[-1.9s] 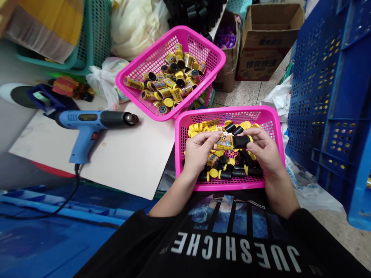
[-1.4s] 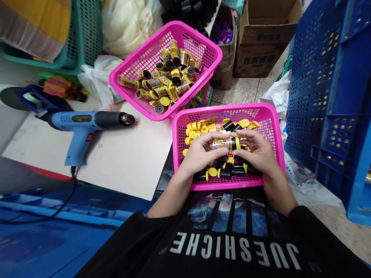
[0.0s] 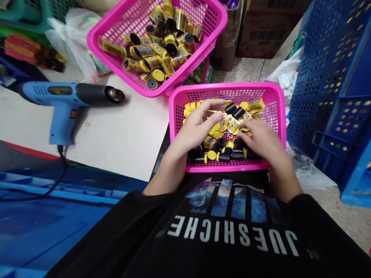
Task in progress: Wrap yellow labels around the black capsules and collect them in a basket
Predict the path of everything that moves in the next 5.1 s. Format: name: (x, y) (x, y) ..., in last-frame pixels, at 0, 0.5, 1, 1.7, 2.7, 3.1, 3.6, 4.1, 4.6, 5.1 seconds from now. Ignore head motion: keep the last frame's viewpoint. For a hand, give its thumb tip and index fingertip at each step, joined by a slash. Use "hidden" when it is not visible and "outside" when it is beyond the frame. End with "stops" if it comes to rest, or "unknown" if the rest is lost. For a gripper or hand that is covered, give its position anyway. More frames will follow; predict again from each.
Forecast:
black capsule with yellow cap: hidden hidden (262, 132) (236, 127) (229, 125) (229, 128) (230, 128) (232, 134) (234, 131) (244, 128)
yellow printed label sleeve: hidden hidden hidden (221, 117) (219, 123) (221, 126) (224, 127) (226, 132) (231, 130) hidden
left hand: (227, 115)/(228, 105) (214, 117)/(217, 116) unknown
right hand: (240, 133)/(239, 126) (237, 139)/(235, 138) (259, 119)/(256, 115) (237, 118)/(233, 121) (228, 133)/(230, 116) (240, 122)/(225, 117) (240, 128)/(229, 120) (244, 131)/(228, 119) (251, 129)/(235, 120) (245, 133)/(241, 118)

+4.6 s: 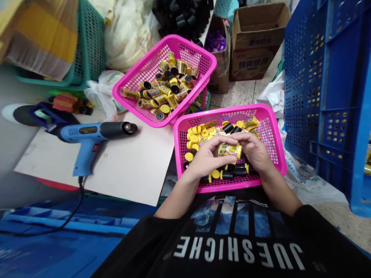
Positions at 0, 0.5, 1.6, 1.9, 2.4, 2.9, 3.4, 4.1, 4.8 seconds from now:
black capsule with yellow cap: (231, 151) (239, 147) hidden hidden hidden hidden hidden hidden hidden
black capsule with yellow cap: hidden hidden (252, 156) (252, 154) (249, 153) (251, 152) (244, 149) (245, 144) (237, 144)
yellow printed label sleeve: hidden hidden (217, 131) (211, 138) (207, 140) (210, 138) (223, 148) stops
left hand: (238, 161)/(238, 146) (239, 142)/(232, 131) (216, 137)/(219, 131) (213, 139)/(210, 141) (212, 142)/(209, 132) (214, 143)/(206, 136) (224, 153)/(221, 135) (221, 146)/(226, 147) (222, 146)/(225, 141)
right hand: (244, 148)/(231, 140) (240, 152)/(236, 139) (254, 151)/(248, 140) (254, 147)/(243, 142) (246, 143)/(239, 140) (248, 147)/(242, 141) (229, 147)/(230, 147) (243, 141)/(239, 132) (239, 144)/(240, 137)

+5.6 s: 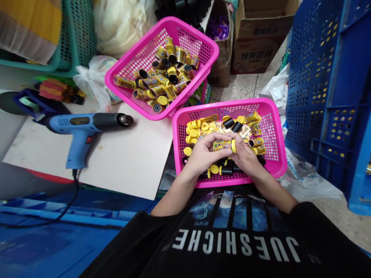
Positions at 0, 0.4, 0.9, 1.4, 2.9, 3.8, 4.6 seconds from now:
black capsule with yellow cap: hidden hidden hidden (243, 149) (248, 148) (249, 140) (235, 144)
left hand: (234, 152)/(230, 140) (233, 156)/(232, 144) (239, 154)/(234, 138) (216, 132)/(215, 127) (232, 148)/(229, 132) (225, 137)/(226, 135) (235, 150)/(232, 138)
right hand: (236, 137)/(221, 137) (235, 142)/(221, 140) (235, 154)/(228, 137) (242, 159)/(241, 159) (233, 149)/(236, 152) (255, 140)/(251, 131) (239, 150)/(239, 132)

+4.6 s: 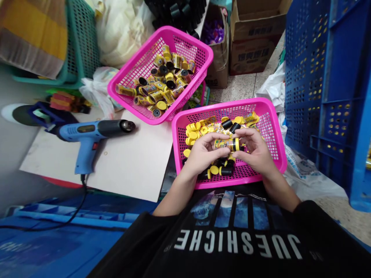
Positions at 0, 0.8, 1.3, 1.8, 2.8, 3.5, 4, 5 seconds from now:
black capsule with yellow cap: hidden hidden hidden hidden (247, 145) (243, 142) (239, 139) (227, 149)
yellow printed label sleeve: hidden hidden hidden hidden hidden (225, 139) (223, 141) (222, 151)
left hand: (231, 150)/(228, 138) (236, 154)/(234, 140) (240, 155)/(236, 144) (239, 147)/(227, 128) unknown
right hand: (234, 150)/(234, 132) (238, 139)/(224, 138) (239, 140)/(224, 138) (224, 158)/(217, 136) (241, 148)/(238, 144) (229, 140)/(236, 146) (240, 142)/(240, 127) (235, 141)/(220, 138)

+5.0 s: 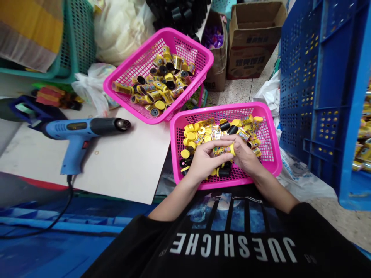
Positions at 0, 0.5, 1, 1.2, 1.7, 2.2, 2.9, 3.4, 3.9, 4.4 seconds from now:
black capsule with yellow cap: (225, 151) (251, 129) (256, 121) stops
yellow printed label sleeve: (221, 151) (247, 130) hidden hidden hidden hidden hidden hidden hidden hidden
black capsule with yellow cap: hidden (223, 173) (224, 172) (231, 165) (255, 145) (236, 144) (241, 131) (234, 139) (227, 147) (234, 147)
yellow printed label sleeve: hidden hidden hidden hidden (218, 133) (222, 138) (225, 139) (225, 141) (222, 146) (233, 144)
left hand: (233, 154)/(231, 143) (226, 143)/(226, 132) (212, 136)/(214, 133) (214, 134)/(215, 132) (216, 135)/(217, 135) (220, 140)/(217, 141) (222, 139)/(222, 134) (224, 139)/(225, 134) (234, 151)/(232, 141) (229, 141)/(228, 127)
right hand: (234, 142)/(219, 139) (246, 140)/(246, 122) (223, 175)/(222, 171) (230, 167)/(226, 160) (245, 142)/(246, 142) (223, 142)/(224, 141) (248, 133)/(248, 123) (234, 143)/(234, 134) (235, 141)/(222, 140) (232, 152)/(232, 137)

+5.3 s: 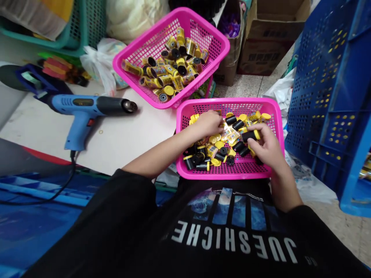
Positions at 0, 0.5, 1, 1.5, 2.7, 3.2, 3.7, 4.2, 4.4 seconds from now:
black capsule with yellow cap: (250, 136) (276, 140) (250, 138) (248, 131) (246, 135) (244, 135) (237, 140) (236, 145) (237, 145)
yellow printed label sleeve: hidden (218, 120) (233, 133) (231, 134) (232, 135) (228, 134) (231, 139) (231, 145) (234, 145)
right hand: (248, 141)/(246, 130) (267, 126)/(260, 129) (239, 132)/(239, 139) (252, 135)/(250, 119) (249, 137)/(256, 123) (248, 136)/(254, 122) (251, 131)/(233, 125) (250, 139)/(231, 134) (252, 137)/(232, 133)

